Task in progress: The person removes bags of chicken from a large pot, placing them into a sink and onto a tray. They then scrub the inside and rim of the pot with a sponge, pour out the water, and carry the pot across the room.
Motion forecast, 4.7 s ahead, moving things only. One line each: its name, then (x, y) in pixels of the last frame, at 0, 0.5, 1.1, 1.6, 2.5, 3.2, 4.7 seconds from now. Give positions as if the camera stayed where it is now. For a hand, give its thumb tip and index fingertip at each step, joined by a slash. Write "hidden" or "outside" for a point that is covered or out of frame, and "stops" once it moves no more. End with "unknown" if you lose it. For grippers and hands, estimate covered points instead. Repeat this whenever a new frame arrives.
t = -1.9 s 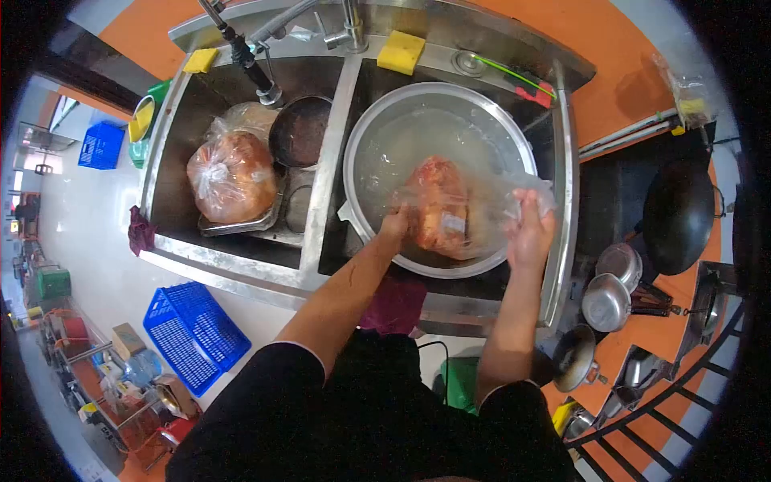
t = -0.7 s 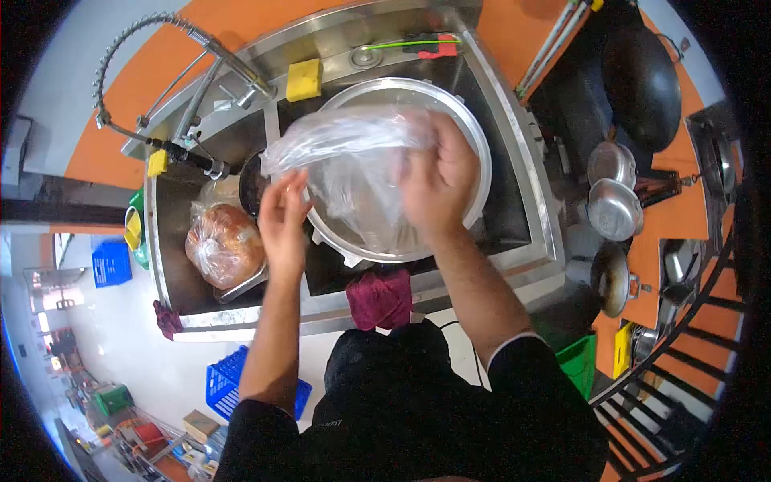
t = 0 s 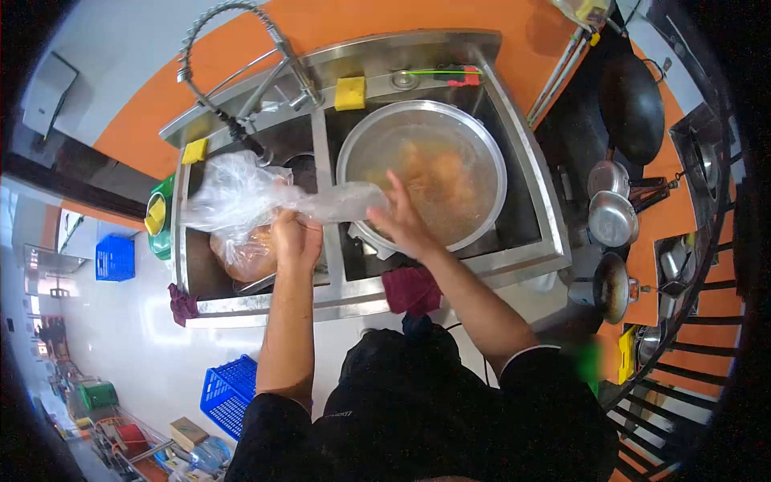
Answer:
clear plastic bag: (271, 199) (287, 264) (251, 252) (207, 248) stops
pale orange bag of chicken: (418, 171) (418, 171) (418, 171) (418, 171) (425, 176) (413, 188) (324, 252)
left hand: (289, 196)/(292, 183) (267, 296)/(285, 285) (217, 251)/(220, 245) (214, 261)/(197, 249) (294, 367)/(280, 359) (347, 260)/(331, 241) (325, 269)/(317, 269)
right hand: (370, 213)/(387, 176) (289, 246)/(281, 247) (275, 289)/(267, 268) (503, 324)/(520, 313) (414, 183)/(418, 168) (419, 185)/(416, 184) (367, 189)/(380, 188)

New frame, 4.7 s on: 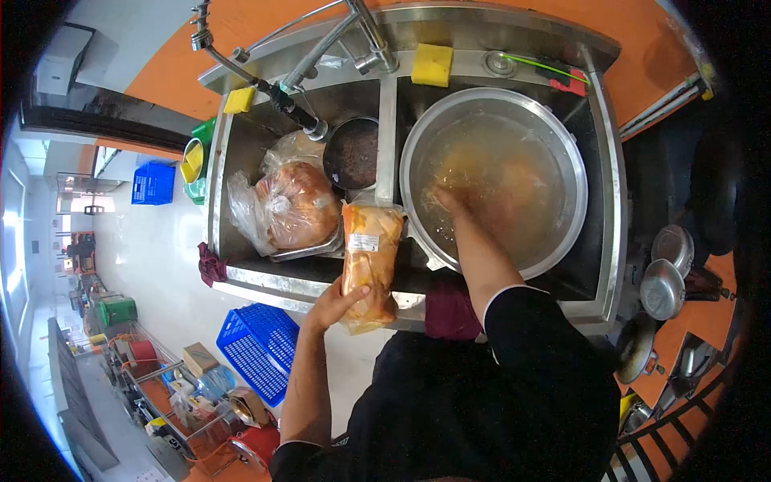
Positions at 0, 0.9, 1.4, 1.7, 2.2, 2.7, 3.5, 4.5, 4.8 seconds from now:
pale orange bag of chicken: (370, 263) (363, 262) (363, 274) (374, 278) (372, 278) (370, 276) (375, 276) (374, 275) (362, 279)
yellow bag of chicken: (461, 169) (469, 199) (465, 200) (468, 204) (467, 201) (452, 186) (380, 166) (385, 172) (379, 169)
left hand: (368, 287)/(358, 273) (358, 278)/(349, 262) (355, 302)/(350, 272) (363, 313)/(354, 271) (361, 310)/(349, 256) (361, 288)/(335, 246) (367, 276)/(349, 250) (357, 254)/(343, 232) (339, 259)/(322, 235)
right hand: (432, 181)/(446, 179) (505, 206)/(475, 213) (504, 207)/(465, 210) (504, 213)/(469, 212) (504, 208)/(468, 212) (482, 188)/(455, 192) (360, 198)/(394, 151) (380, 200)/(423, 167) (491, 184)/(522, 179)

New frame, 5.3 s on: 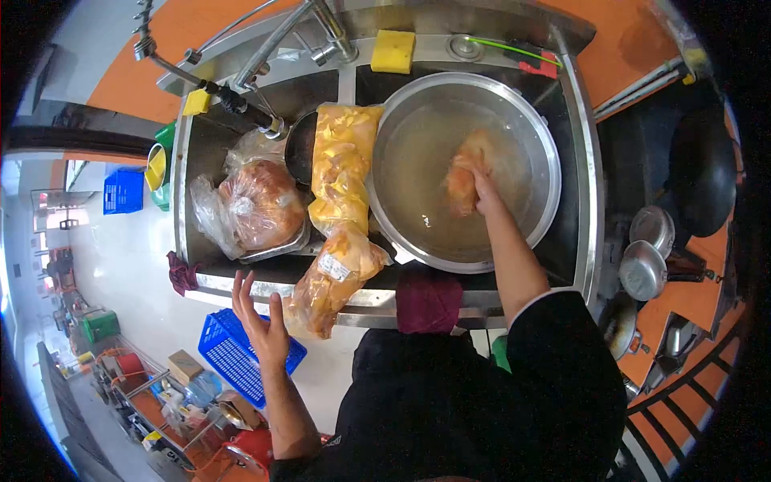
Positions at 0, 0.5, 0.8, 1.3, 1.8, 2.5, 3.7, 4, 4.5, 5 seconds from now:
pale orange bag of chicken: (336, 280) (336, 280) (336, 280) (336, 280) (336, 280) (336, 280) (336, 280) (336, 280) (311, 299) (322, 291)
reddish orange bag of chicken: (467, 175) (466, 207) (461, 218) (446, 214) (424, 205) (185, 295) (213, 294) (217, 293) (226, 288) (226, 288)
left hand: (276, 296)/(252, 276) (411, 206)/(431, 201) (430, 198)/(444, 189) (448, 216)/(440, 179) (431, 232)/(405, 171) (183, 310)/(184, 303) (189, 310)/(202, 305) (189, 312)/(201, 307) (167, 330)/(167, 326) (156, 325)/(150, 320)
right hand: (474, 159)/(468, 166) (524, 201)/(461, 199) (505, 216)/(481, 209) (464, 247)/(457, 196) (443, 248)/(439, 200) (208, 328)/(186, 287) (217, 324)/(190, 280) (214, 322)/(190, 280) (252, 302)/(247, 278) (434, 335)/(448, 325)

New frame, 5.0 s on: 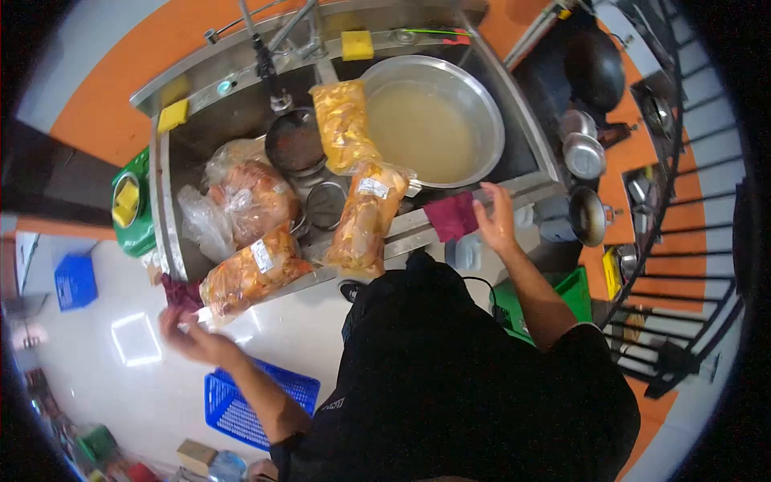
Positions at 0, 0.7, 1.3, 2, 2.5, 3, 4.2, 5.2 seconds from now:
pale orange bag of chicken: (367, 219) (373, 204) (279, 200) (213, 213) (197, 215) (194, 225) hidden hidden
yellow bag of chicken: (345, 125) (345, 125) (337, 114) (262, 171) (223, 200) (235, 206) stops
reddish orange bag of chicken: (254, 272) (254, 272) (254, 272) (254, 272) (254, 272) (250, 277) (199, 224) (200, 229)
left hand: (185, 314)/(175, 310) (383, 223)/(349, 187) (281, 211)/(269, 184) (223, 224)/(194, 212) (217, 233)/(210, 226) (205, 291)/(202, 294) (232, 256)/(211, 248) (381, 207)/(364, 193)
right hand: (479, 202)/(486, 186) (409, 140)/(412, 112) (326, 146)/(328, 110) (255, 152)/(247, 141) (245, 223)/(230, 208) (265, 235)/(282, 233) (415, 173)/(415, 168) (465, 179)/(462, 175)

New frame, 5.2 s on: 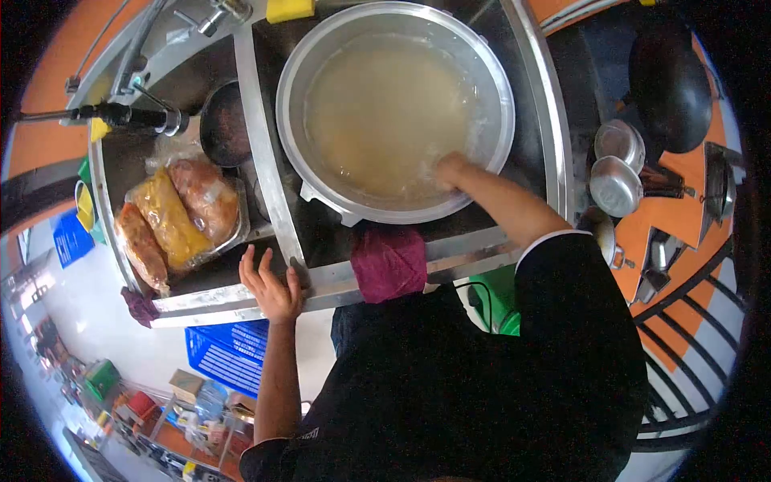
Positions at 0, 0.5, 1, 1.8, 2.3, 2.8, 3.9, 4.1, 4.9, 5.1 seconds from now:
dark green scouring pad: hidden hidden outside outside outside (409, 30) (311, 155) (305, 109) (468, 164) (434, 193)
left hand: (289, 268)/(268, 251) (286, 268)/(267, 252) (286, 269)/(269, 253) (287, 268)/(271, 252) (288, 267)/(273, 250) (292, 253)/(275, 236) (293, 139)/(249, 117) (291, 140)/(249, 117) stops
right hand: (446, 182)/(445, 174) (432, 189)/(431, 192) (346, 184)/(349, 179) outside outside (408, 31)/(416, 30) (319, 154)/(315, 152) (310, 118)/(305, 114) (472, 170)/(469, 170) (446, 193)/(443, 192)

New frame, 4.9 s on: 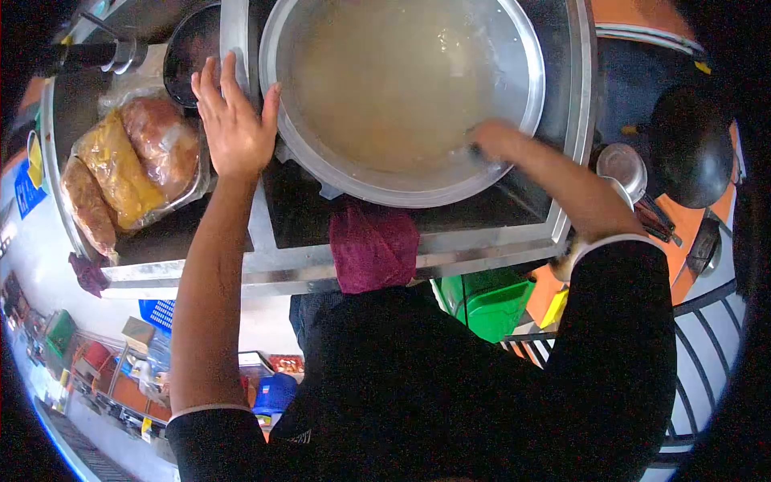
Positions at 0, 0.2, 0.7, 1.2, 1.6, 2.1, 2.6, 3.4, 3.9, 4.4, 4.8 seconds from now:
large aluminum pot: (402, 84) (402, 84) (402, 84) (402, 84) (402, 84) (402, 84) (402, 84) (411, 67) (415, 75) (423, 78) (440, 63)
dark green scouring pad: (477, 149) (433, 173) (493, 47) (489, 46) (477, 10) outside (506, 124) (505, 176) (525, 187) (551, 191) (604, 145)
left hand: (273, 86)/(230, 53) (271, 86)/(227, 54) (268, 86)/(227, 55) (264, 89)/(219, 59) (261, 90)/(215, 61) (264, 90)/(215, 61) (275, 104)/(245, 66) (332, 154)/(335, 146) (335, 168)/(349, 151) (334, 150)/(343, 141) (359, 90)/(368, 110)
right hand: (476, 155)/(472, 153) (444, 174)/(439, 170) (499, 73)/(498, 66) (484, 68)/(485, 58) (478, 45)/(478, 35) (447, 4)/outside (506, 123)/(513, 110) (473, 161)/(473, 157) (495, 172)/(494, 165) (516, 179)/(510, 178) (566, 136)/(564, 143)

